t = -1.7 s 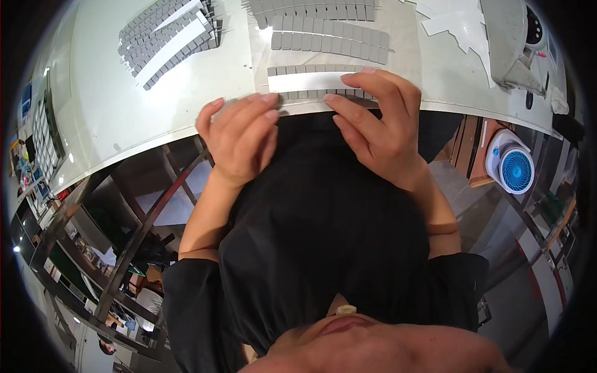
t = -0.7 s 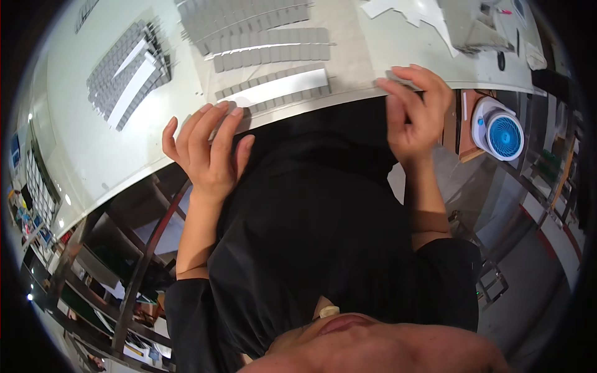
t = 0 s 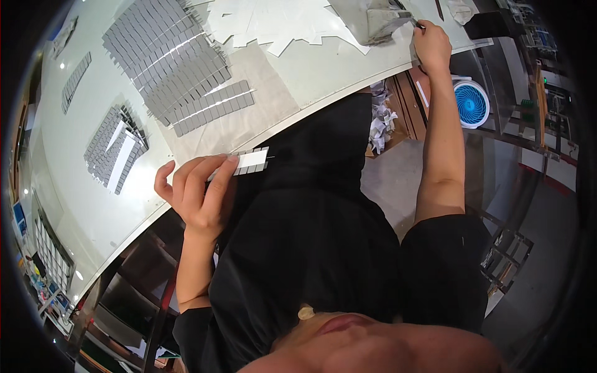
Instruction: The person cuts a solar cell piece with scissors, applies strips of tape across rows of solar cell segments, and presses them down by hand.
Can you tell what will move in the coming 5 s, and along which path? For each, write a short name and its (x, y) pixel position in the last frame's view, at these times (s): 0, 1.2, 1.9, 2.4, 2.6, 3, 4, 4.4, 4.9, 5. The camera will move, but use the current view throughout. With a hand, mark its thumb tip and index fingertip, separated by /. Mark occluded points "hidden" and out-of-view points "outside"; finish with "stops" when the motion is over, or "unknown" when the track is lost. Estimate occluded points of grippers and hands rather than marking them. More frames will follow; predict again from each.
solar cell strip with white tape: (241, 163) (246, 178) (251, 181) (160, 181) (119, 161) (113, 177) stops
black scissors: (416, 24) (290, 168) (290, 167) (430, 66) (412, 41) (393, 38) stops
left hand: (224, 169)/(232, 158) (240, 181)/(241, 162) (244, 183)/(244, 167) (159, 191)/(146, 183) (115, 172)/(111, 162) (141, 176)/(108, 156) (168, 134)/(164, 128) (170, 129)/(166, 126) stops
right hand: (417, 26)/(422, 18) (311, 168)/(282, 154) (306, 170)/(282, 157) (434, 75)/(432, 63) (418, 38)/(421, 33) (368, 108)/(364, 81) (272, 141)/(259, 133) (263, 89)/(266, 87) stops

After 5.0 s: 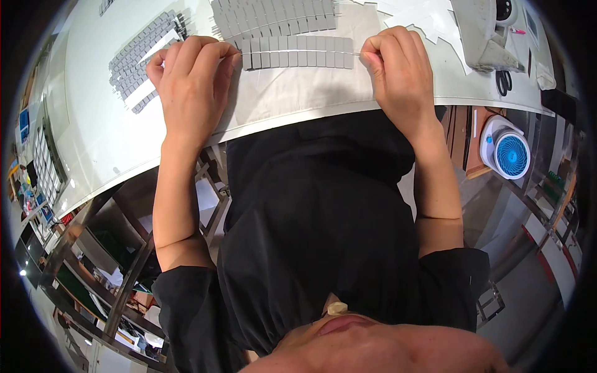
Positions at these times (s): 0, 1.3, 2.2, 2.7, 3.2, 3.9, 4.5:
gray solar cell strip: (298, 52) (302, 55) (299, 56) (296, 63) (292, 66) (289, 69) (303, 84)
left hand: (231, 56)/(230, 53) (232, 65)/(227, 63) (233, 71)/(228, 68) (230, 82)/(225, 79) (230, 88)/(224, 87) (230, 95)/(224, 85) (280, 130)/(273, 87)
right hand: (364, 53)/(370, 54) (365, 56)/(374, 58) (366, 69)/(365, 56) (363, 72)/(358, 54) (360, 75)/(354, 56) (355, 86)/(351, 59) (395, 75)/(399, 50)

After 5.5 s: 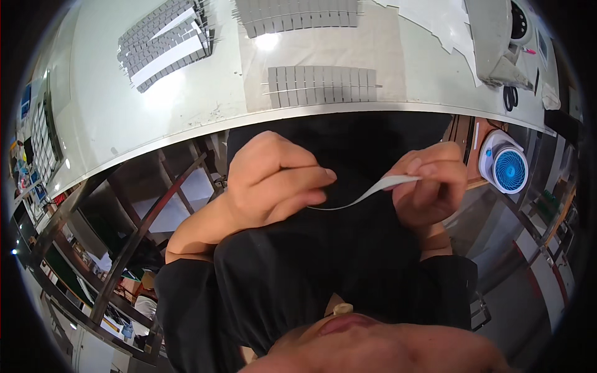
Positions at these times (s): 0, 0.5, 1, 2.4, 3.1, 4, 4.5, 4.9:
white tape strip: (368, 193) (328, 154) (317, 90) (329, 88) stops
left hand: (320, 209)/(326, 163) (289, 153)/(303, 146) (260, 109)/(264, 100) (260, 113)/(267, 100) (243, 117)/(247, 98) (500, 68)/(510, 68) (507, 111)/(503, 100) (345, 99)/(348, 87)
right hand: (417, 169)/(421, 166) (359, 163)/(364, 152) (354, 96)/(353, 84) (395, 88)/(398, 74) (526, 79)/(522, 66) (500, 126)/(496, 123) (478, 118)/(480, 114) (413, 114)/(417, 113)

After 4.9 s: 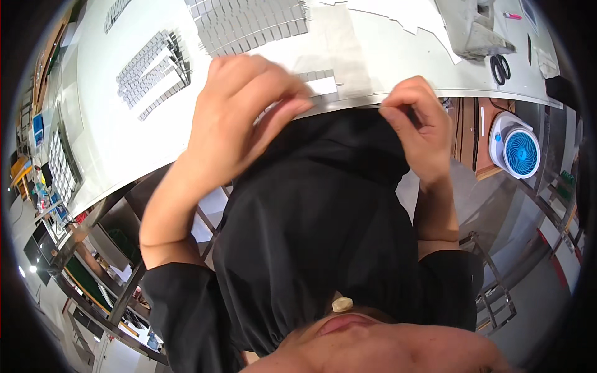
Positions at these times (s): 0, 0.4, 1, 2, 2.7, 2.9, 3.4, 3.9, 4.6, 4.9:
gray solar cell strip: (315, 85) (315, 85) (276, 97) (283, 96) (293, 92) (295, 93) (295, 96) (279, 95) (197, 117) (191, 119)
gray solar cell strip: hidden hidden hidden hidden hidden hidden hidden (302, 82) (302, 82) (324, 88)
white tape strip: (320, 87) (283, 95) (280, 96) (285, 97) (302, 92) (303, 93) (301, 96) (283, 94) (207, 111) (194, 120)
left hand: (298, 104)/(296, 93) (253, 120)/(249, 120) (260, 117)/(237, 99) (252, 136)/(253, 114) (288, 121)/(275, 91) (290, 114)/(280, 89) (292, 118)/(280, 84) (279, 114)/(259, 84) (207, 136)/(188, 116) (226, 138)/(219, 117)
right hand: (383, 105)/(386, 103) (338, 100)/(331, 93) (332, 98)/(325, 81) (311, 126)/(297, 110) (361, 84)/(354, 76) (361, 82)/(356, 76) (361, 83)/(356, 76) (362, 83)/(356, 75) (314, 123)/(298, 113) (258, 130)/(233, 115)

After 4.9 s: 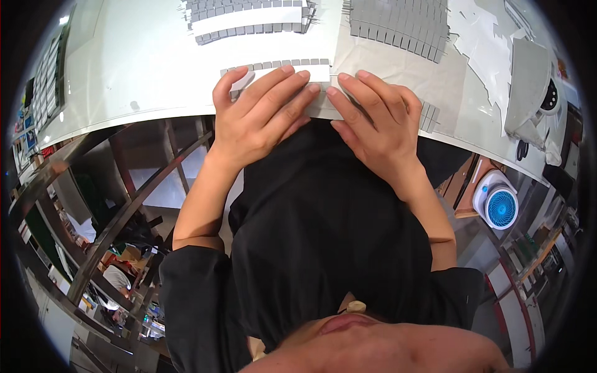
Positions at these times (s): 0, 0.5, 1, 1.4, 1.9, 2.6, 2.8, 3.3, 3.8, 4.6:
gray solar cell strip: (274, 72) (272, 75) (271, 76) (271, 76) (272, 77) (279, 77) (283, 79) (286, 94) (262, 6) (240, 21)
gray solar cell strip: (415, 112) (411, 108) (411, 110) (411, 112) (412, 110) (396, 106) (384, 104) (394, 101) stops
white tape strip: (274, 75) (270, 78) (269, 79) (269, 78) (268, 79) (279, 76) (283, 78) (291, 93) (262, 6) (240, 21)
left hand: (303, 112)/(312, 86) (309, 117)/(311, 88) (308, 117)/(309, 91) (309, 117)/(308, 89) (312, 117)/(319, 88) (229, 107)/(229, 90) (240, 115)/(228, 85) (282, 111)/(274, 77) (254, 24)/outside (356, 131)/(375, 98)
right hand: (341, 119)/(333, 94) (347, 110)/(335, 94) (343, 111)/(332, 95) (343, 113)/(331, 95) (343, 111)/(335, 93) (340, 114)/(335, 88) (344, 117)/(342, 91) (418, 123)/(422, 104) (416, 129)/(422, 114) (486, 114)/(497, 104)

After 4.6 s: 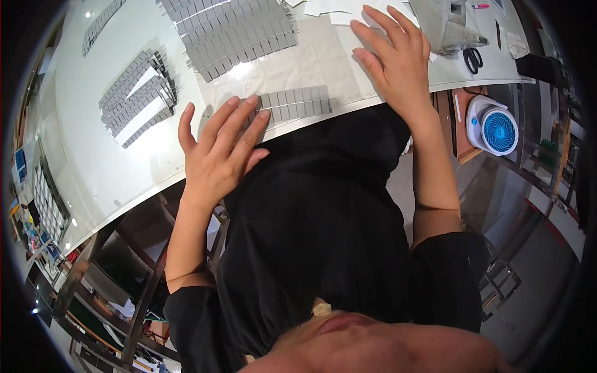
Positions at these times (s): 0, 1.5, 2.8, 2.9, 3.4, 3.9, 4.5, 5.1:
gray solar cell strip: (287, 104) (269, 102) (275, 102) stops
left hand: (267, 147)/(265, 111) (236, 141)/(231, 123) (236, 142)/(235, 126) (237, 144)/(237, 128) (238, 147)/(239, 130) (240, 147)/(238, 127) (242, 146)/(235, 124) (240, 148)/(235, 129)
right hand: (375, 52)/(381, 32) (306, 103)/(294, 83) (333, 112)/(324, 95) (333, 113)/(322, 97) (334, 108)/(320, 95) (334, 106)/(322, 92) (334, 106)/(321, 94) (336, 113)/(324, 100)

